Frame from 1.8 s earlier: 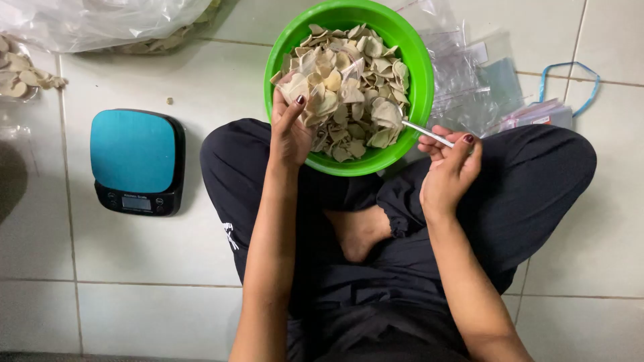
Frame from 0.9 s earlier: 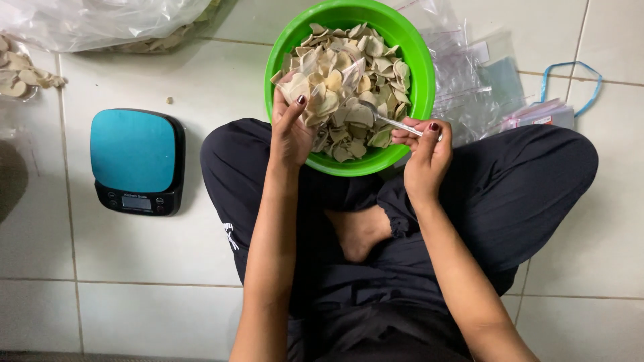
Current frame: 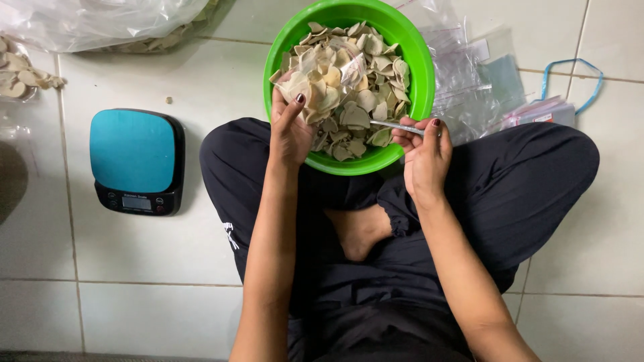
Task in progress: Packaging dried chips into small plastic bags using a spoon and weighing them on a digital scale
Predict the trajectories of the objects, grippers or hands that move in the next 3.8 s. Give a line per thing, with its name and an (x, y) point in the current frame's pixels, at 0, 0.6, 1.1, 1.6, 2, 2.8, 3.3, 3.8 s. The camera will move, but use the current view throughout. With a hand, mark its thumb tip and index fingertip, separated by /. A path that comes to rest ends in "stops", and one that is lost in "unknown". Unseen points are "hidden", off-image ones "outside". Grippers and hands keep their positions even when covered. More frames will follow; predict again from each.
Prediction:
metal spoon: (388, 125) (375, 130) (373, 131) (404, 127) (447, 100) (391, 93) (399, 86) (404, 93)
left hand: (299, 95)/(292, 70) (300, 94)/(291, 72) (301, 94)/(292, 70) (298, 97)/(290, 73) (309, 104)/(297, 76) (315, 103)/(304, 71) stops
right hand: (438, 121)/(421, 126) (413, 125)/(397, 129) (408, 123)/(392, 128) (453, 119)/(434, 125) (519, 99)/(494, 104) (444, 97)/(423, 101) (468, 85)/(446, 92) (474, 85)/(452, 94)

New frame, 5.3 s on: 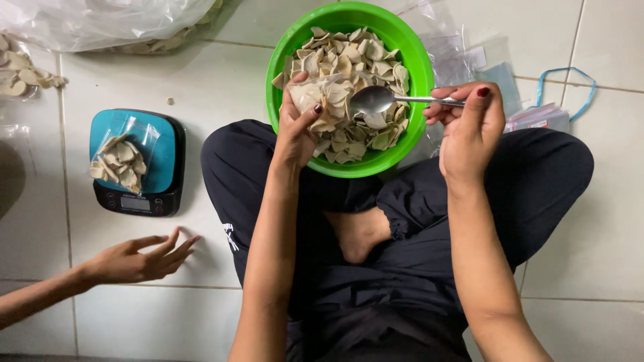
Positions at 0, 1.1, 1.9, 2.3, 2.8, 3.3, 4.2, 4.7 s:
metal spoon: (408, 99) (405, 106) (401, 108) (392, 114) (406, 113) (433, 99) (383, 124) (381, 121)
small clear plastic bag of chips: (325, 101) (326, 101) (323, 103) (329, 102) (326, 101) (311, 94) (332, 104) (334, 106)
left hand: (317, 104)/(302, 72) (321, 107)/(303, 71) (326, 107)/(304, 72) (331, 109)/(304, 73) (324, 108)/(303, 73) (270, 120)/(285, 66) (320, 119)/(307, 71) (314, 101)/(317, 98)
right hand: (489, 90)/(460, 98) (482, 89)/(457, 100) (467, 89)/(445, 100) (455, 115)/(432, 119) (481, 105)/(454, 113) (498, 110)/(477, 111) (358, 118)/(360, 111) (358, 112)/(353, 108)

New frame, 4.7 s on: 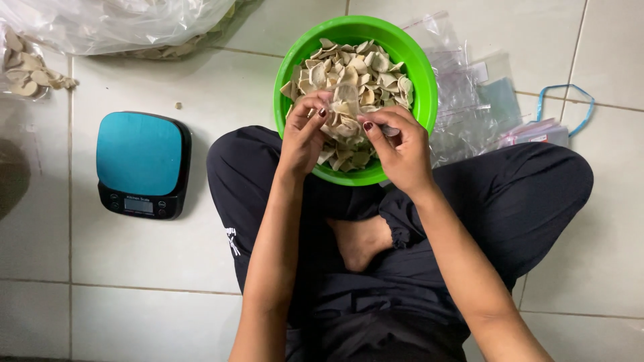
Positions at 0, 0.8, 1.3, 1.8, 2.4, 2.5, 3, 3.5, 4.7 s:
metal spoon: (388, 131) (404, 126) (404, 128) (405, 129) (407, 128) (408, 127) (403, 129) (406, 123) (391, 113)
small clear plastic bag of chips: (342, 115) (155, 122) (138, 153) (139, 156) (137, 153) (137, 153) (141, 153) (132, 140) (305, 112)
left hand: (322, 109)/(324, 107) (125, 129)/(121, 127) (108, 140)/(112, 146) (114, 142)/(116, 147) (85, 160)/(80, 153) (86, 161)/(81, 155) (119, 144)/(116, 144) (97, 167)/(94, 164) (293, 130)/(272, 89)
right hand: (366, 122)/(361, 117) (455, 109)/(430, 116) (457, 112)/(433, 120) (457, 114)/(435, 119) (453, 117)/(437, 117) (455, 116)/(438, 117) (458, 112)/(434, 119) (461, 109)/(441, 115) (434, 116)/(414, 120)

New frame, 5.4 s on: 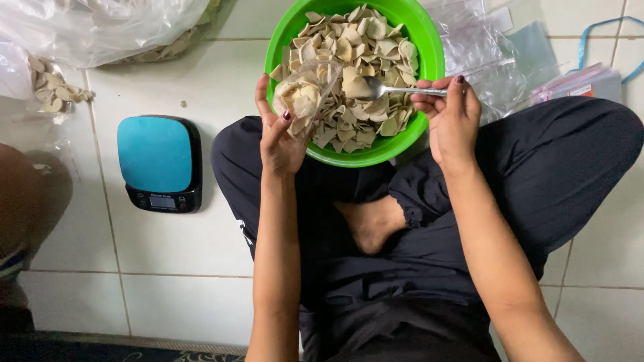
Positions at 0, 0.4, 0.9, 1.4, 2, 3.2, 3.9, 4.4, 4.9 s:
metal spoon: (402, 89) (446, 78) (388, 79) (373, 95) (420, 109) (380, 191) (346, 193) (319, 195) (438, 158)
small clear plastic bag of chips: (304, 96) (314, 101) (316, 102) (308, 107) (290, 107) (329, 111) (299, 117) (171, 142) (149, 160)
left hand: (291, 117)/(265, 76) (305, 118)/(270, 73) (302, 125)/(276, 71) (289, 125)/(273, 72) (272, 131)/(261, 82) (304, 139)/(299, 93) (267, 128)/(262, 115) (150, 160)/(146, 157) (127, 172)/(128, 169)
right hand: (456, 80)/(438, 86) (551, 65)/(512, 75) (471, 112)/(445, 104) (453, 129)/(428, 122) (506, 108)/(478, 110) (336, 142)/(357, 121) (311, 134)/(310, 134) (285, 148)/(287, 141) (448, 95)/(437, 105)

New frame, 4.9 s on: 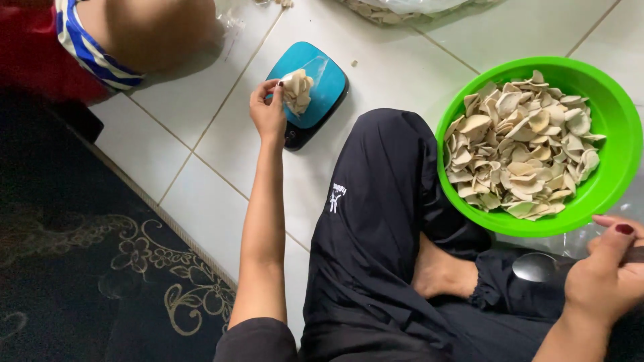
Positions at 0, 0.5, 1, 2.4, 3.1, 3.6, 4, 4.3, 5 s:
metal spoon: (563, 267) (568, 276) (570, 275) (612, 257) outside (619, 226) (603, 226) (575, 220) (577, 219)
small clear plastic bag of chips: (301, 87) (304, 91) (302, 90) (455, 110) (500, 171) (502, 175) (503, 173) (500, 171) (497, 170)
left hand: (279, 85)/(281, 83) (282, 85)/(278, 81) (266, 84)/(268, 82) (440, 98)/(426, 60) (496, 162)/(496, 145) (505, 172)/(497, 150) (510, 174)/(501, 148) (507, 171)/(500, 145) (510, 176)/(498, 147)
right hand: (629, 226)/(598, 224) (637, 241)/(607, 234) (638, 240)/(610, 234) outside outside outside outside/(643, 263) outside/(614, 250) outside/(610, 250)

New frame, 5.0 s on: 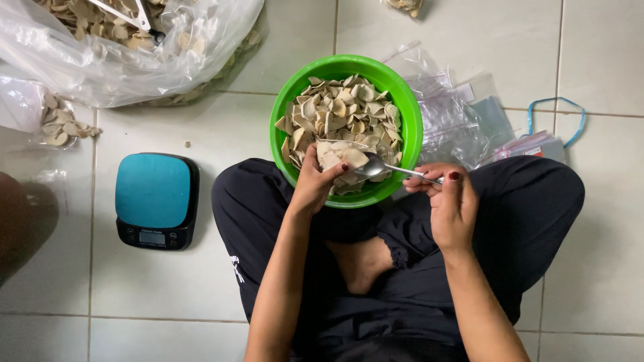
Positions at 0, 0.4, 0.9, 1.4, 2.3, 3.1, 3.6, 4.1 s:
metal spoon: (399, 170) (410, 164) (428, 146) (384, 181) (377, 174) (418, 196) (410, 194) (410, 188)
small clear plastic bag of chips: (342, 162) (340, 160) (341, 158) (343, 161) (326, 163) (333, 185) (346, 190) (348, 191)
left hand: (348, 163)/(332, 145) (333, 156)/(327, 143) (313, 155)/(304, 127) (311, 154)/(320, 132) (297, 165)/(298, 161) (320, 193)/(308, 154) (334, 195)/(317, 154) (337, 197)/(318, 154)
right hand: (460, 174)/(432, 177) (480, 165)/(451, 171) (475, 173)/(448, 171) (356, 184)/(372, 161) (376, 176)/(381, 158) (520, 274)/(488, 244) (499, 255)/(464, 232) (499, 236)/(462, 220)

